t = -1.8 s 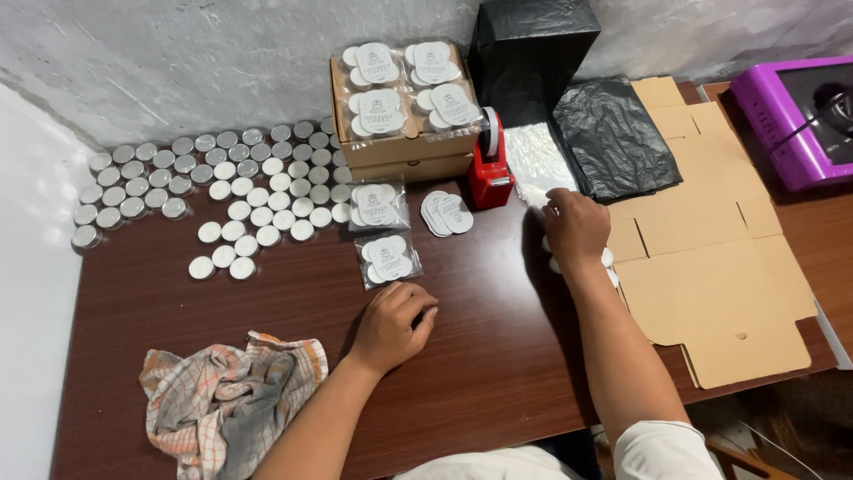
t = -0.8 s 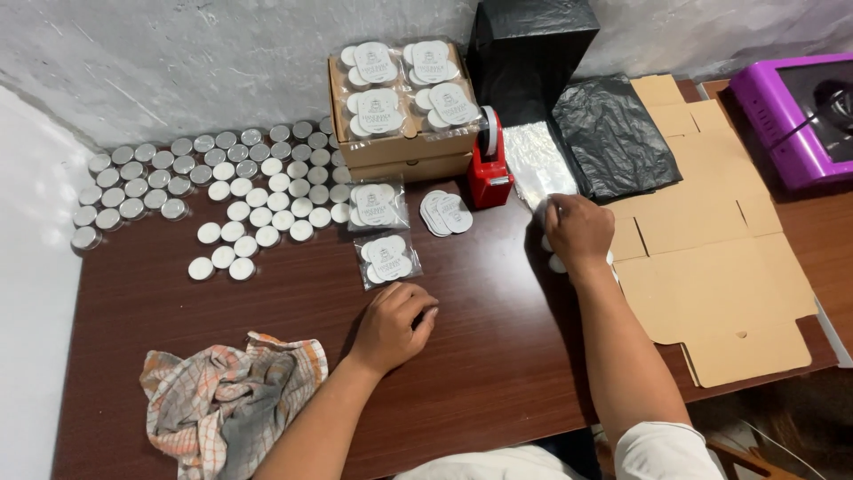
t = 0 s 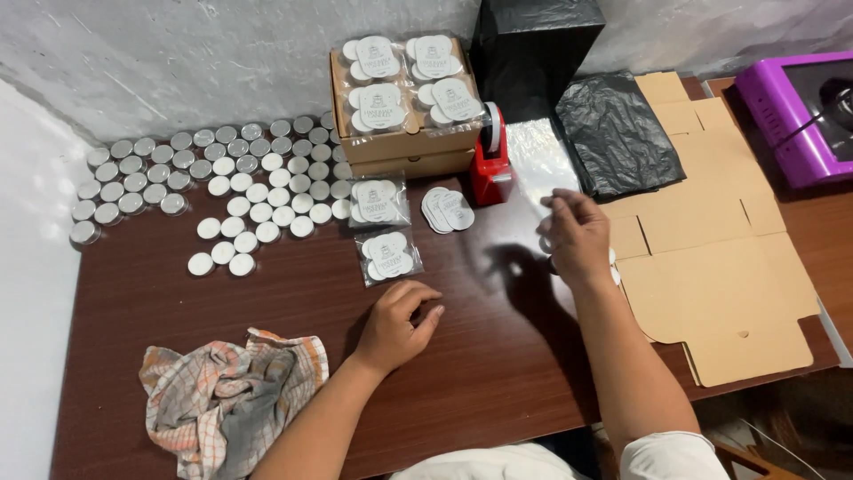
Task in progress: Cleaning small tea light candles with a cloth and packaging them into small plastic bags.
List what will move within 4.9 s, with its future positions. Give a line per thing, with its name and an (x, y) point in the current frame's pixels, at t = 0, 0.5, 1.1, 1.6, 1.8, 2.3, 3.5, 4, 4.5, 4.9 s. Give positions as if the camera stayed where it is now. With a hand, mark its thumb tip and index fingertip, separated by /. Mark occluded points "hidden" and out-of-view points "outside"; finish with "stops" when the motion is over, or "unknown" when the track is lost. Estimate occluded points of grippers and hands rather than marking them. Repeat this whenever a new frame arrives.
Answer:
small clear plastic bag: (544, 184) (429, 273) (435, 289) (439, 304) (434, 326) (434, 327) (454, 313) (433, 292) stops
white tea light candle: (553, 239) (553, 239) (553, 239) (553, 239) (553, 239) (553, 239) (553, 239) (543, 244) (519, 254) (478, 281)
left hand: (441, 308)/(442, 296) (420, 284)/(422, 280) (444, 313)/(396, 287) (436, 299)/(427, 293) (436, 301)/(416, 292) (438, 299)/(418, 282) (466, 340)/(460, 310) (445, 312)/(453, 308) (437, 307)/(447, 309) (434, 305)/(443, 306)
right hand: (556, 201)/(554, 192) (451, 285)/(448, 252) (464, 262)/(455, 261) (460, 282)/(447, 261) (461, 284)/(447, 276) (448, 302)/(438, 276) (464, 301)/(475, 305) (534, 249)/(536, 242) (520, 267)/(516, 252) (480, 300)/(473, 284)

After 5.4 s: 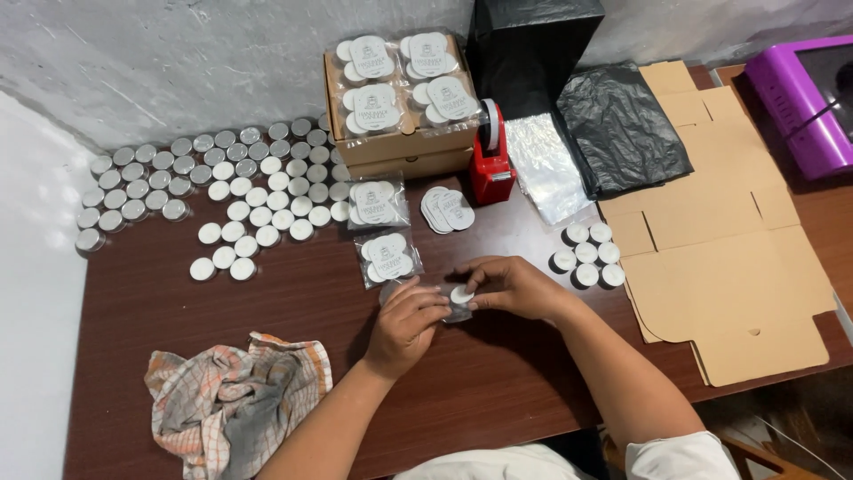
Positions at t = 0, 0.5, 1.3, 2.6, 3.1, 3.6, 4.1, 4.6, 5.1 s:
small clear plastic bag: (437, 297) (437, 301) (442, 307) (455, 287) (457, 287) (457, 287) (457, 278) (446, 268) (443, 270)
white tea light candle: (461, 295) (456, 305) (461, 312) hidden (466, 292) (467, 289) (468, 279) (459, 273) (457, 265)
white tea light candle: (564, 260) (564, 260) (564, 260) (564, 260) (564, 260) (545, 268) (494, 284) (461, 311) (449, 287)
left hand: (443, 309)/(450, 314) (446, 310)/(450, 317) (433, 321)/(439, 314) (466, 333)/(465, 311) (448, 318)/(457, 311) (449, 318)/(459, 308) stops
right hand: (469, 304)/(465, 289) (459, 308)/(450, 287) (474, 317)/(467, 299) (488, 323)/(486, 312) (496, 302)/(499, 289) (549, 273)/(549, 265) (494, 305)/(489, 287) (463, 327)/(462, 314) (466, 298)/(474, 286)

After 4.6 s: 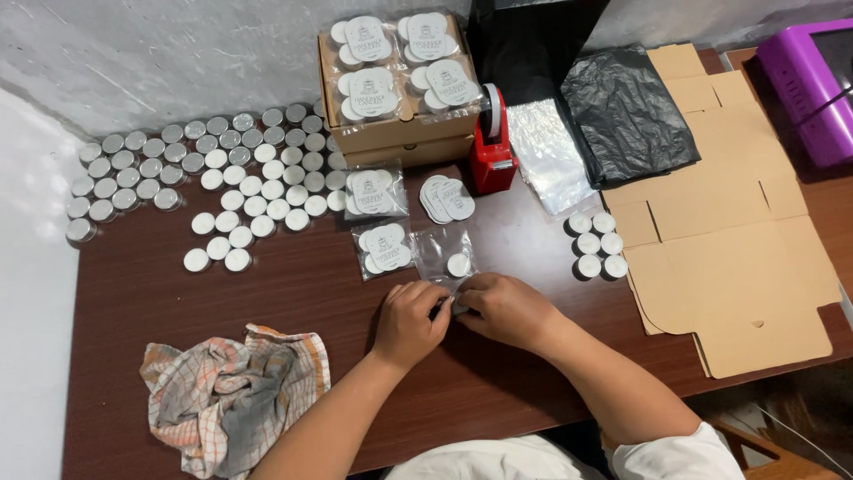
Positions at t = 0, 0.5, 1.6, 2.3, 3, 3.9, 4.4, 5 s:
white tea light candle: (458, 264) (457, 256) (462, 250) (461, 247) (462, 246) (460, 245) (458, 244) (456, 238)
white tea light candle: (460, 303) (448, 278) (444, 263) (442, 258) stops
white tea light candle: (580, 223) (580, 223) (580, 223) (580, 223) (574, 225) (466, 300) (466, 264) (465, 258)
white tea light candle: (588, 243) (588, 243) (588, 243) (588, 243) (588, 243) (588, 243) (588, 243) (569, 243)
right hand: (462, 318)/(462, 305) (466, 289)/(473, 277) (470, 284)/(473, 286) (477, 281)/(473, 254) (568, 240)/(576, 222) (472, 315)/(473, 301) (479, 280)/(479, 269) (533, 254)/(539, 242)

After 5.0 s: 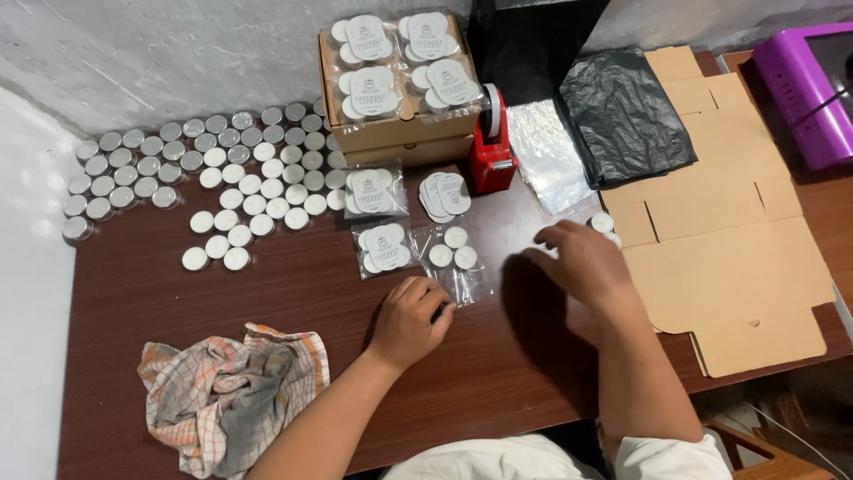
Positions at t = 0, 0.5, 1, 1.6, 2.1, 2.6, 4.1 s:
white tea light candle: (568, 243) (555, 243) (469, 304) (443, 265) stops
white printed label card: (453, 195) (453, 195) (453, 195) (453, 195) (453, 195) (450, 195) (488, 289)
right hand: (533, 254)/(538, 242) (553, 254)/(552, 240) (471, 320)/(468, 303) (469, 271)/(476, 277) (481, 290)/(480, 271) (469, 226)/(454, 198) (497, 280)/(491, 239)

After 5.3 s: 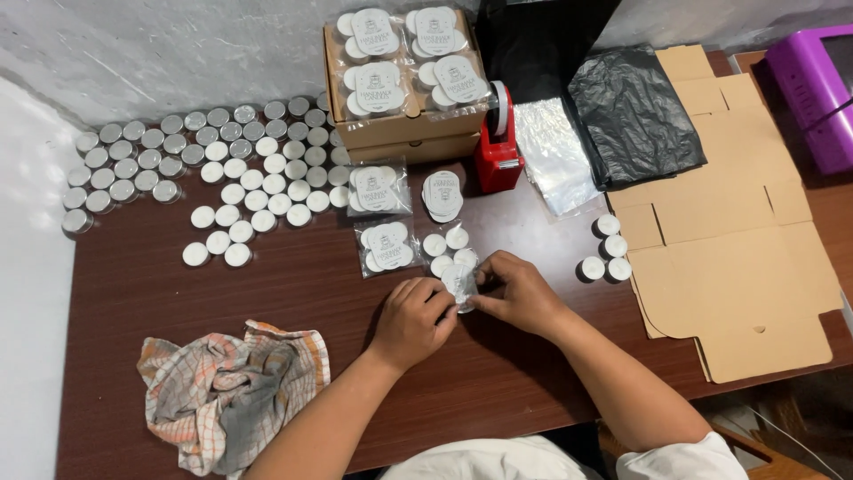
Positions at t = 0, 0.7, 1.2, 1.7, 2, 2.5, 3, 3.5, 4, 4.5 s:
white printed label card: (460, 285) (449, 265) (450, 261) (454, 258) stops
left hand: (455, 304)/(450, 305) (455, 305)/(451, 304) (454, 301)/(449, 300) (455, 305)/(450, 305) (454, 306)/(450, 305) (473, 325)/(451, 274) (465, 317)/(451, 274) (469, 318)/(444, 267) stops
right hand: (472, 301)/(481, 283) (467, 290)/(462, 273) (465, 289)/(450, 268) (462, 285)/(457, 260) (463, 286)/(463, 269) (469, 284)/(468, 233) (469, 280)/(467, 241) (466, 282)/(470, 245) (468, 280)/(475, 252) (468, 280)/(477, 254)

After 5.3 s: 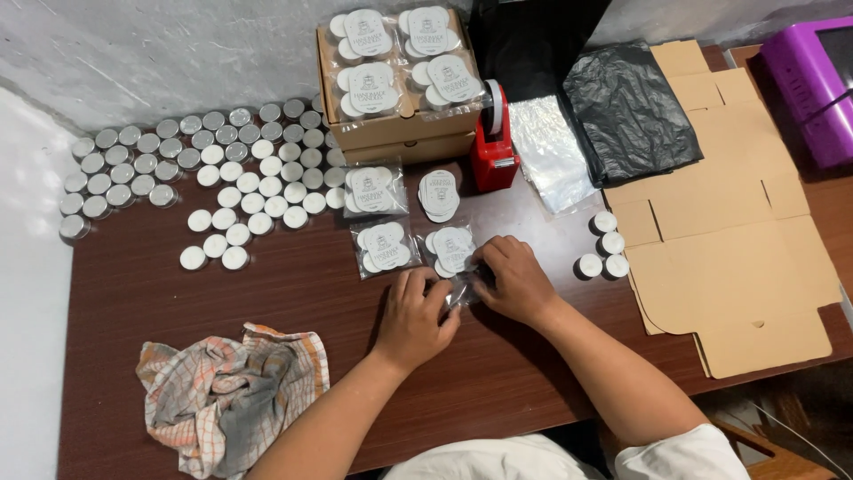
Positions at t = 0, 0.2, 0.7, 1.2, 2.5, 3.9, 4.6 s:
small clear plastic bag: (450, 261) (452, 261) (455, 261) (459, 265) (459, 298) (468, 311) (468, 310)
left hand: (456, 307)/(448, 291) (451, 305)/(447, 304) (451, 306)/(447, 303) (439, 307)/(441, 306) (430, 281)/(428, 278) (439, 312)/(441, 311) (458, 336)/(451, 313)
right hand: (477, 281)/(475, 263) (475, 275)/(478, 270) (484, 289)/(483, 268) (496, 290)/(485, 283) (472, 272)/(469, 265) (487, 299)/(483, 297) (480, 311)/(484, 303)

